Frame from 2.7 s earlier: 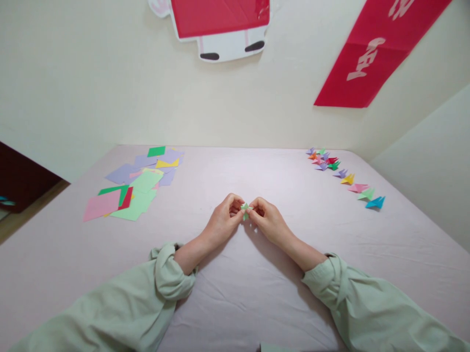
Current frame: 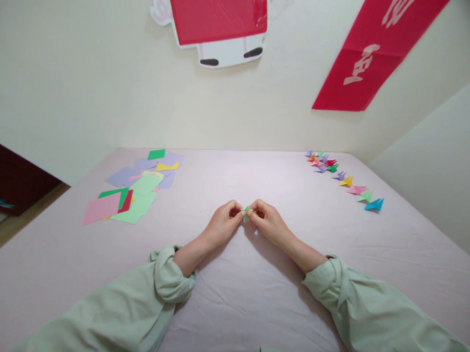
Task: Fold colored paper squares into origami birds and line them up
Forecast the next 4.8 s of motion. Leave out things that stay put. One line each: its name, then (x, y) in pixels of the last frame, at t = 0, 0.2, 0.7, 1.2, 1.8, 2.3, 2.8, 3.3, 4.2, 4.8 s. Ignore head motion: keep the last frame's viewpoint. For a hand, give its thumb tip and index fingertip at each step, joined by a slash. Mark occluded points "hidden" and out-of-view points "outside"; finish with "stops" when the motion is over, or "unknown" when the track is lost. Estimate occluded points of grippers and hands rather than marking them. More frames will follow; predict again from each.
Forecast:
light green origami bird: (246, 213) (247, 213) (246, 213) (247, 213) (248, 214) (245, 227) (247, 222) (246, 210) (246, 215) (241, 209)
left hand: (245, 213)/(244, 217) (245, 213)/(244, 217) (246, 213)/(245, 216) (242, 209)/(247, 213) (240, 214)/(247, 212) (234, 215)/(242, 213) (245, 222)/(246, 224) (246, 212)/(244, 212) (245, 217)/(244, 213) (243, 212)/(238, 203)

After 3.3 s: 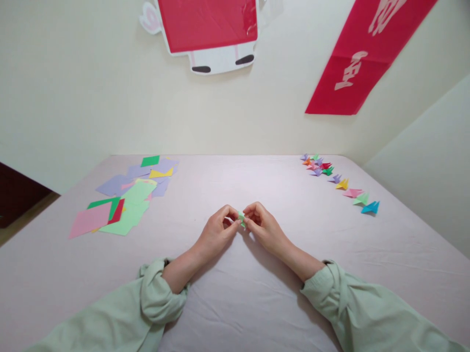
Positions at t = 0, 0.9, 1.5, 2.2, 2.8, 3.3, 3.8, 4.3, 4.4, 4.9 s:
left hand: (241, 221)/(240, 221) (241, 226)/(240, 222) (239, 220)/(233, 211) (241, 219)/(242, 218) (239, 219)/(242, 217) (240, 220)/(239, 221) (242, 220)/(241, 221) (241, 220)/(240, 221) stops

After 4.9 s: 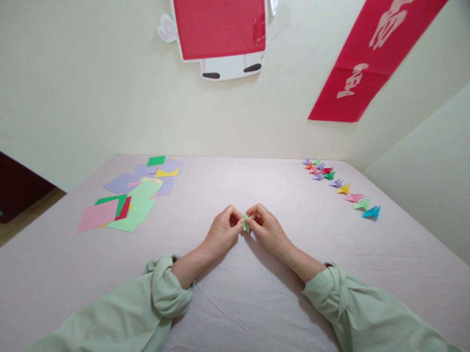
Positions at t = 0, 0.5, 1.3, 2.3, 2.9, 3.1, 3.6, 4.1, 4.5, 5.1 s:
left hand: (245, 221)/(241, 223) (245, 219)/(242, 219) (245, 221)/(243, 222) (245, 221)/(242, 216) (246, 220)/(245, 223) (246, 221)/(245, 224) (247, 219)/(245, 226) (243, 216)/(245, 214) (242, 221)/(247, 217) (242, 220)/(251, 215)
right hand: (247, 220)/(248, 217) (247, 220)/(248, 218) (246, 222)/(246, 219) (248, 219)/(251, 221) (248, 219)/(252, 223) (249, 219)/(252, 224) (250, 217)/(252, 224) stops

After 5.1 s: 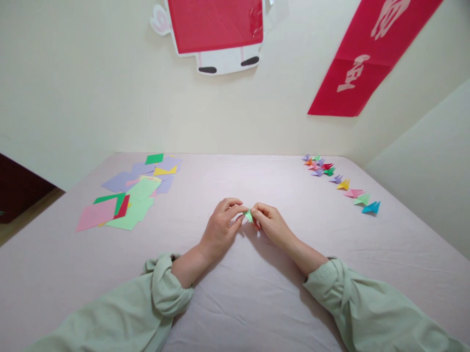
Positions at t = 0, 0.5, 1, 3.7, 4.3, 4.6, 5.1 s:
light green origami bird: (248, 215) (244, 211) (244, 213) (242, 218) (244, 221) (240, 220) (243, 222)
left hand: (241, 217)/(250, 212) (241, 213)/(243, 212) (235, 218)/(243, 216) (232, 218)/(238, 217) (242, 219)/(244, 221) (234, 219)/(241, 217) (240, 218)/(241, 220)
right hand: (251, 210)/(255, 222) (251, 216)/(250, 215) (254, 217)/(253, 218) (289, 220)/(281, 217) (251, 218)/(248, 218) stops

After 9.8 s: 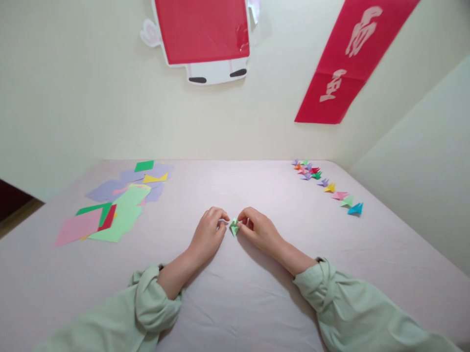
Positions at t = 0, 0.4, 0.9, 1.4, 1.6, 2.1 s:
light green origami bird: (234, 226) (246, 214) (313, 181) stops
right hand: (241, 225)/(240, 224) (253, 211)/(252, 212) (320, 182)/(317, 183) (319, 180)/(317, 181) (324, 178)/(323, 178) (233, 226)/(228, 223)

